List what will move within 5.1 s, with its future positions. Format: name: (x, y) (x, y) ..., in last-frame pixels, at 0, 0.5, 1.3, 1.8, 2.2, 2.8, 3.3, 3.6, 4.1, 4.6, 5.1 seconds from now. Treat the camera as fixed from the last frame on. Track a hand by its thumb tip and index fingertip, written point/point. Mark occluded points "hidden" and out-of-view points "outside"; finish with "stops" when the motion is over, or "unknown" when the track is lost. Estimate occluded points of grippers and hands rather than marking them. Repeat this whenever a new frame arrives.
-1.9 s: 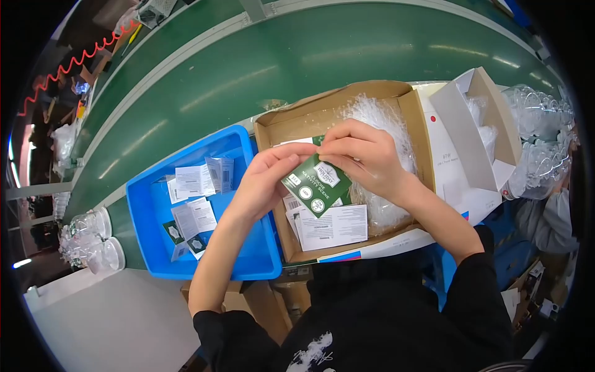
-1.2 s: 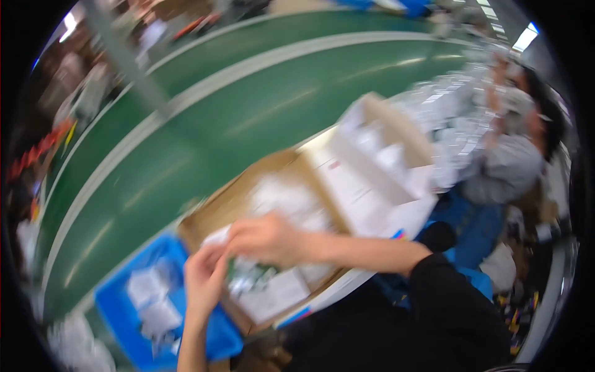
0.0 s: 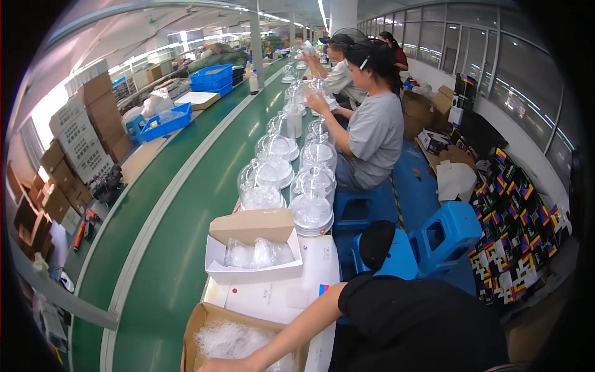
right hand: outside outside outside outside outside outside outside (230, 349)/(221, 346) (237, 337)/(236, 334) (227, 348)/(222, 346) (209, 339)/(201, 339)

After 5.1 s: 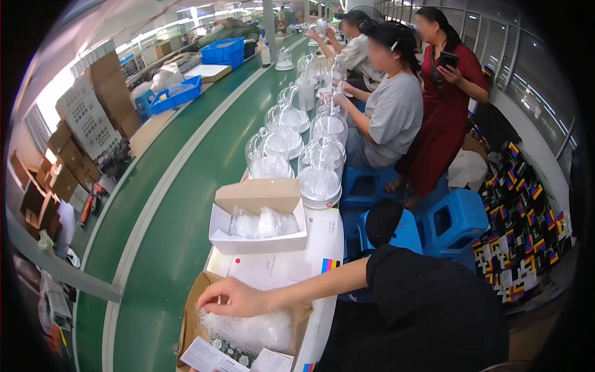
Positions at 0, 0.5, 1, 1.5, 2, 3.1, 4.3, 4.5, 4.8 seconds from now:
left hand: (216, 371)/(198, 361) outside/(198, 367) outside/(196, 367) (204, 367)/(202, 362) (212, 363)/(209, 363) (213, 366)/(207, 363) (212, 367)/(212, 363) (213, 368)/(214, 367) outside
right hand: (208, 309)/(201, 308) (201, 363)/(202, 365) (206, 368)/(206, 367) (216, 354)/(213, 356) (214, 354)/(207, 349) (209, 360)/(208, 356) (208, 366)/(211, 362) (209, 368)/(210, 364) (211, 371)/(207, 369)

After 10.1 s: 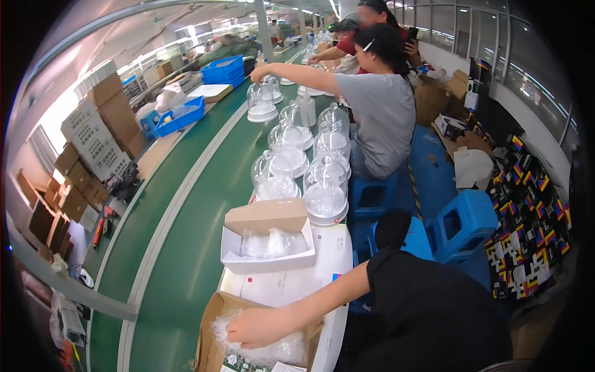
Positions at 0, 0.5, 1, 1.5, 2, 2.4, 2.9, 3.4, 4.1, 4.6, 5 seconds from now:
left hand: outside outside outside outside outside outside outside/(225, 369) outside/(229, 368) outside/(226, 370) outside outside
right hand: (246, 349)/(241, 342) (257, 331)/(256, 328) (251, 327)/(248, 327) (227, 336)/(217, 335) (227, 360)/(226, 360) outside outside (238, 369)/(230, 367) (234, 363)/(228, 361) (239, 370)/(232, 368) outside/(232, 370)

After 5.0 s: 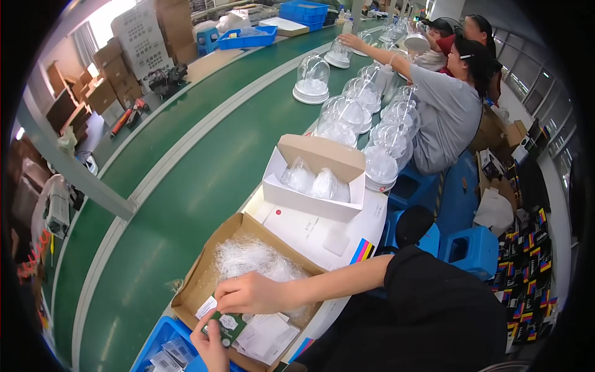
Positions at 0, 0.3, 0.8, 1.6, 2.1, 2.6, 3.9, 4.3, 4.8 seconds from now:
green and white folded hang tag: (225, 326) (223, 331) (238, 334) (224, 306) (226, 323) (225, 326) hidden hidden hidden
left hand: (204, 319)/(210, 310) (206, 318)/(213, 306) (225, 321)/(223, 315) (219, 318)/(218, 317) (217, 323)/(215, 323) (210, 318)/(211, 322) (219, 328)/(218, 324) (216, 326)/(213, 320) (214, 325)/(202, 316)
right hand: (226, 311)/(225, 307) (226, 315)/(222, 310) (229, 321)/(224, 317) (230, 322)/(224, 320) (227, 323)/(224, 321) (229, 327)/(221, 323) (222, 325)/(218, 323) stops

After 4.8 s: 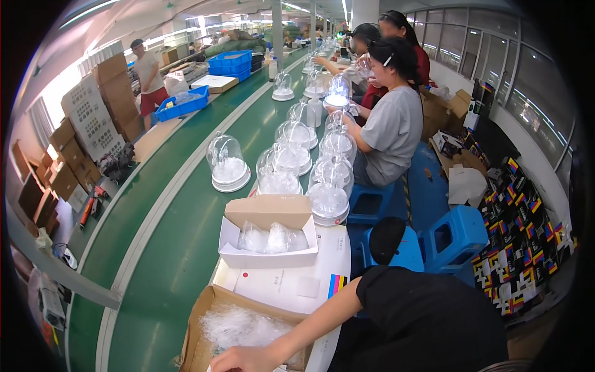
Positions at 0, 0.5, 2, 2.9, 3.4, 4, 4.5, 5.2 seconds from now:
green and white folded hang tag: hidden hidden hidden (218, 214) (215, 178) (201, 186) (201, 191) (201, 198)
left hand: outside outside outside (207, 216)/(197, 201) (210, 173)/(201, 163) (192, 169)/(190, 164) (189, 177)/(187, 170) (192, 179)/(191, 178)
right hand: outside outside outside (208, 189)/(212, 194) (208, 156)/(213, 161) (196, 163)/(206, 168) (189, 168)/(200, 173) (192, 174)/(198, 181)

